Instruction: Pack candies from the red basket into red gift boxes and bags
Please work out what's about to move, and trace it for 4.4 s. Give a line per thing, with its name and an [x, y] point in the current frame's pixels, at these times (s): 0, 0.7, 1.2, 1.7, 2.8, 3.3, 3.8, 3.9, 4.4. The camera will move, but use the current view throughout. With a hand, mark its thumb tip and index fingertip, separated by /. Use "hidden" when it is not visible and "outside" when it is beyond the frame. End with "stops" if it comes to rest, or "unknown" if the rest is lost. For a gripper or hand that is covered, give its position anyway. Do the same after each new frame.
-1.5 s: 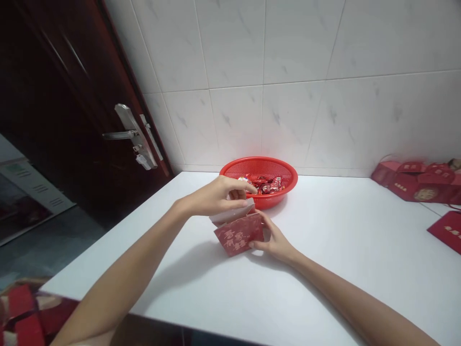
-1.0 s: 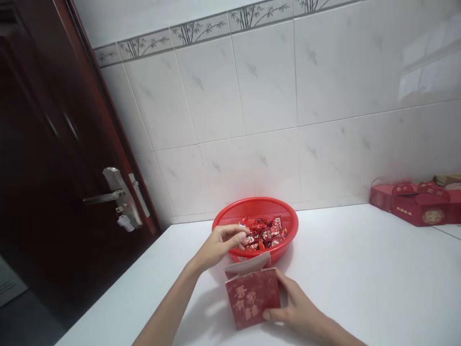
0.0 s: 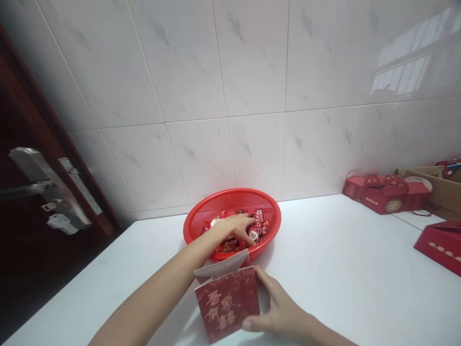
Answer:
red gift box with gold characters: [228, 303] [228, 302] [227, 301] [228, 301] [229, 314] stops
bunch of red wrapped candies: hidden hidden hidden hidden [258, 212] [267, 258] [268, 261] stops
left hand: [253, 247]/[257, 225] [243, 225]/[249, 211] [242, 214]/[249, 214] [260, 243]/[261, 230] [265, 219]/[258, 225] [267, 269]/[270, 264] [249, 238]/[256, 232] [253, 242]/[259, 229] [248, 236]/[248, 237]
right hand: [244, 336]/[238, 278] [244, 328]/[239, 277] [244, 328]/[238, 278] [244, 327]/[237, 276] [266, 257]/[260, 261] [265, 266]/[261, 265] [261, 263]/[259, 266] stops

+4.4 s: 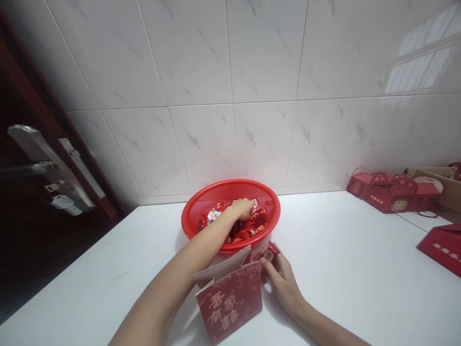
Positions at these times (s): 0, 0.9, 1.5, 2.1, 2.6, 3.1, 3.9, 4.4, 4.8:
bunch of red wrapped candies: [269, 253] [269, 252] [269, 252] [268, 252] [267, 251] [266, 252] [266, 253] [274, 248] [256, 195]
left hand: [250, 227]/[249, 228] [256, 208]/[251, 212] [249, 219]/[251, 221] [252, 239]/[257, 230] [254, 219]/[259, 208] [242, 207]/[243, 190] [233, 241]/[237, 241] [235, 243]/[241, 246] [250, 248]/[248, 248]
right hand: [261, 254]/[260, 259] [259, 255]/[259, 258] [259, 255]/[258, 258] [258, 254]/[259, 259] [258, 254]/[258, 258] [257, 255]/[257, 258] [258, 255]/[259, 261] [263, 250]/[262, 255] [246, 205]/[250, 204]

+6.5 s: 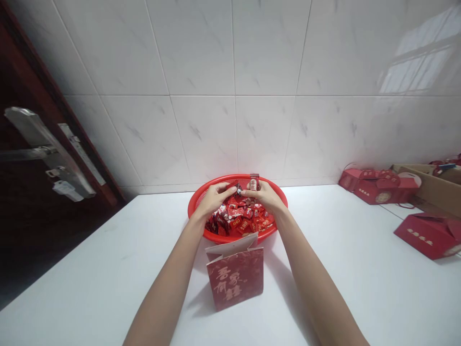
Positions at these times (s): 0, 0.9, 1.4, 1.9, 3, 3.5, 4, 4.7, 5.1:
left hand: [242, 187]/[240, 192] [231, 224]/[228, 221] [235, 236]/[235, 230] [246, 230]/[242, 223] [237, 182]/[232, 180] [234, 172]/[231, 180] [230, 172]/[236, 180] [230, 228]/[228, 222] [240, 209]/[236, 204]
right hand: [239, 192]/[249, 191] [248, 185]/[250, 184] [249, 185]/[251, 184] [250, 184]/[252, 182] [243, 190]/[246, 189] [248, 183]/[250, 182] [251, 181]/[254, 182] stops

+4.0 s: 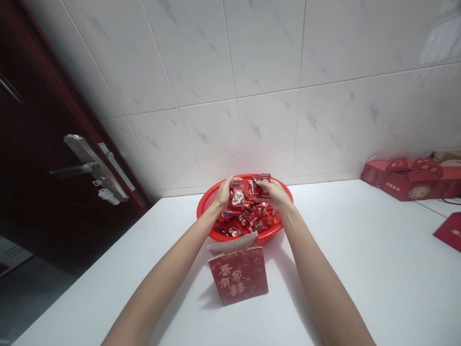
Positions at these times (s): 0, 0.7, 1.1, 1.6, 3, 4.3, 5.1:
left hand: [235, 173]/[242, 181] [238, 228]/[236, 221] [246, 209]/[243, 204] [241, 183]/[238, 180] [249, 185]/[247, 193] [244, 186]/[245, 190] unknown

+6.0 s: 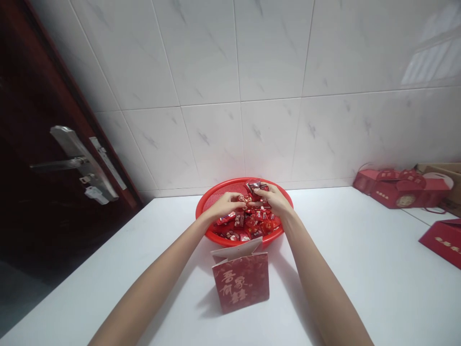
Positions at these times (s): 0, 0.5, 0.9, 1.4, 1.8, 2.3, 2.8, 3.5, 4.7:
bunch of red wrapped candies: [257, 190] [254, 190] [252, 191] [254, 186] [265, 179] [267, 179] [268, 179] [265, 181] [264, 181]
left hand: [249, 205]/[244, 207] [247, 193]/[239, 200] [247, 193]/[243, 199] [246, 189]/[245, 189] [255, 209]/[261, 209] [256, 204]/[254, 203] [268, 220]/[266, 221] [240, 199]/[245, 200] [245, 217]/[241, 212]
right hand: [250, 189]/[252, 187] [251, 189]/[251, 187] [249, 191]/[249, 188] [254, 186]/[252, 182] [268, 178]/[267, 177] [270, 178]/[268, 176] [272, 178]/[270, 177] [269, 180]/[267, 179] [267, 180]/[266, 179]

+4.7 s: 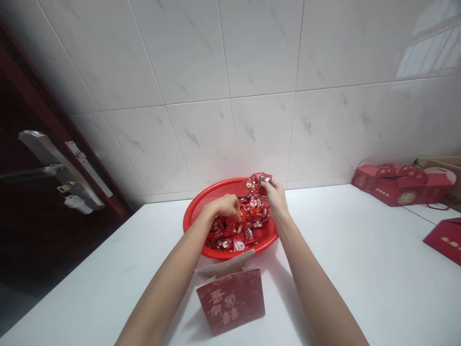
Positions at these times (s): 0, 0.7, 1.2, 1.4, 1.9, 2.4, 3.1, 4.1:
red gift box with gold characters: [232, 299] [232, 299] [232, 299] [232, 299] [235, 295] [240, 312] [238, 326] [244, 308]
bunch of red wrapped candies: [258, 184] [236, 183] [231, 197] [242, 201] [239, 237] [231, 282] [232, 316] hidden
left hand: [239, 222]/[235, 217] [227, 188]/[228, 184] [221, 199]/[221, 194] [215, 216]/[217, 209] [225, 264]/[229, 274] [235, 325]/[246, 277] outside/[241, 304] [235, 310]/[250, 266]
right hand: [261, 182]/[260, 181] [239, 187]/[241, 180] [230, 210]/[231, 191] [244, 217]/[243, 194] [250, 266]/[240, 233] [244, 301]/[220, 289] [248, 326]/[218, 337] [258, 280]/[259, 270]

